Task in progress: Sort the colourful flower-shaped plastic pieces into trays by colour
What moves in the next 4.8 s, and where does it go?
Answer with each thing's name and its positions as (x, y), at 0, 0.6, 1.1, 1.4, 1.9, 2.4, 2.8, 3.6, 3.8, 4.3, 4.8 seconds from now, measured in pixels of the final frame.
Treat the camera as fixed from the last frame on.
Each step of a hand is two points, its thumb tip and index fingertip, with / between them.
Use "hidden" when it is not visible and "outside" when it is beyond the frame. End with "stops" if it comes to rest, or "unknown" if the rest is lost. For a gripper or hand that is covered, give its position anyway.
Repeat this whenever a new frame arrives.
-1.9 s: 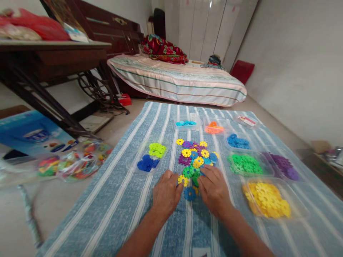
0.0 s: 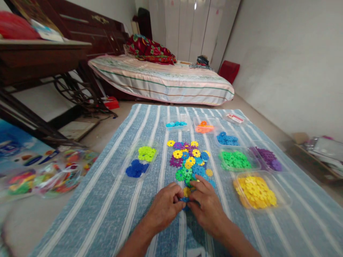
blue flower piece: (185, 200) (232, 138) hidden hidden hidden hidden hidden hidden hidden hidden hidden
green flower piece: (189, 181) (189, 181) (189, 181) (190, 180) (230, 156) hidden hidden hidden hidden hidden hidden
yellow flower piece: (202, 184) (202, 184) (202, 184) (202, 184) (202, 184) (201, 184) (219, 184) hidden hidden hidden hidden
dark yellow flower piece: (186, 192) (186, 192) (186, 192) (186, 192) (186, 192) (186, 192) (187, 193) (195, 198) (237, 184) hidden hidden
left hand: (181, 204)/(181, 203) (182, 193)/(182, 198) (181, 192)/(182, 194) (181, 192)/(182, 194) (183, 195)/(184, 193) (186, 195)/(186, 193) (185, 196)/(185, 197) (188, 199)/(189, 202) (186, 196)/(190, 197) (189, 191)/(190, 188) (183, 188)/(187, 186)
right hand: (194, 200)/(189, 201) (229, 139)/(230, 138) (191, 186)/(191, 184) (195, 185)/(191, 185) (227, 161)/(227, 157) (203, 187)/(203, 181) (226, 185)/(226, 187) (205, 198)/(199, 199) (241, 192)/(240, 191) (211, 192)/(208, 188) (193, 188)/(188, 186)

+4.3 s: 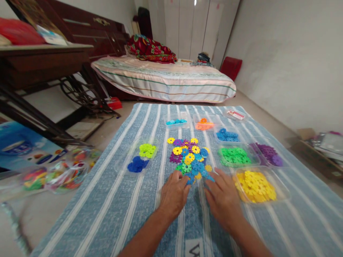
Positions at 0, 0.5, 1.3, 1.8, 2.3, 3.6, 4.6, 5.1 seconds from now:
blue flower piece: (190, 178) (187, 177) (234, 153) stops
left hand: (188, 186)/(189, 184) (181, 183)/(186, 181) (181, 183)/(185, 183) (182, 184)/(185, 184) (179, 171)/(181, 172) (173, 162)/(176, 165) stops
right hand: (208, 187)/(205, 183) (191, 183)/(187, 181) (212, 181)/(211, 181) (207, 175)/(203, 175) (203, 173)/(202, 171) (186, 125)/(189, 131) (190, 153)/(192, 158) (185, 154)/(184, 153)

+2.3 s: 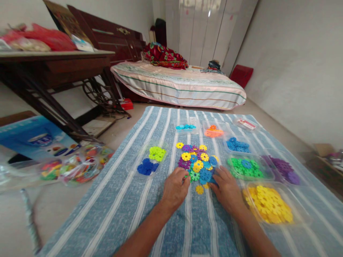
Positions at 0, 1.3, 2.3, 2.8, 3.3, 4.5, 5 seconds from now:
left hand: (188, 177)/(190, 178) (182, 166)/(185, 170) stops
right hand: (212, 182)/(211, 179) (197, 130)/(199, 137) (201, 159)/(202, 165) (195, 160)/(194, 159) (196, 178)/(192, 176) (192, 175)/(190, 176) (209, 170)/(208, 167)

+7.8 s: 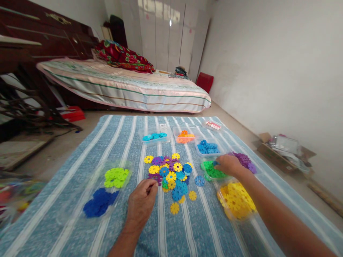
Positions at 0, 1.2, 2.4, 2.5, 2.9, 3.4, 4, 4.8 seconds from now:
dark yellow flower piece: (175, 208) (175, 208) (175, 208) (175, 208) (175, 208) (175, 208) (176, 211) (236, 191)
blue flower piece: (199, 181) (191, 182) hidden hidden hidden hidden hidden hidden
right hand: (216, 167)/(219, 166) (197, 186)/(193, 184) (180, 202)/(180, 194) (179, 201)/(179, 193) (188, 179)/(187, 184) (195, 195)/(193, 196) (179, 213)/(178, 215) (233, 191)/(236, 191)

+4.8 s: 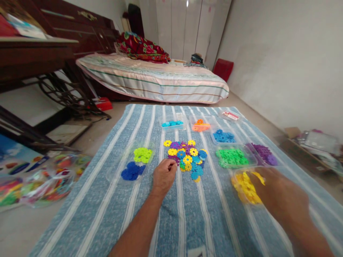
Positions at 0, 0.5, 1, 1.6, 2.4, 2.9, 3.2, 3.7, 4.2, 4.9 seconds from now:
turquoise flower piece: (195, 175) (195, 175) (196, 175) (203, 174) hidden hidden hidden hidden hidden hidden
dark yellow flower piece: (197, 179) (197, 179) (197, 179) (197, 179) (197, 179) (197, 179) (197, 179) (197, 179) (194, 176) (189, 171)
right hand: (247, 174)/(249, 175) (194, 177)/(196, 178) (197, 178)/(197, 178) (204, 175)/(205, 179) (199, 174)/(201, 176) (200, 172)/(202, 178) (185, 141)/(188, 147) (193, 144)/(194, 148) (196, 175)/(196, 170) (192, 173)/(190, 176)

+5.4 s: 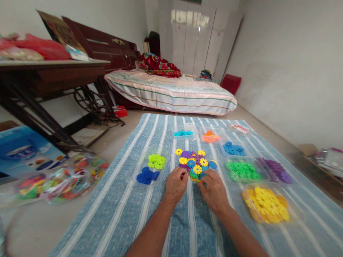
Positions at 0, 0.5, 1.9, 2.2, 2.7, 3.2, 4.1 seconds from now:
dark yellow flower piece: (199, 181) (246, 193) hidden hidden hidden hidden hidden
turquoise flower piece: hidden (203, 178) (198, 186) (194, 130) hidden hidden hidden
bunch of mixed-colour flower pieces: (195, 164) (195, 164) (195, 164) (195, 164) (195, 164) (193, 165) (197, 176)
left hand: (185, 174)/(187, 177) (185, 174)/(187, 176) (184, 175)/(187, 178) (183, 175)/(186, 178) (185, 175)/(187, 178) (183, 171)/(186, 171) (194, 173)/(194, 164)
right hand: (201, 181)/(201, 183) (240, 191)/(241, 189) (201, 186)/(201, 188) (194, 132)/(196, 134) (207, 166)/(207, 167) (203, 165)/(208, 159) (200, 168)/(198, 164)

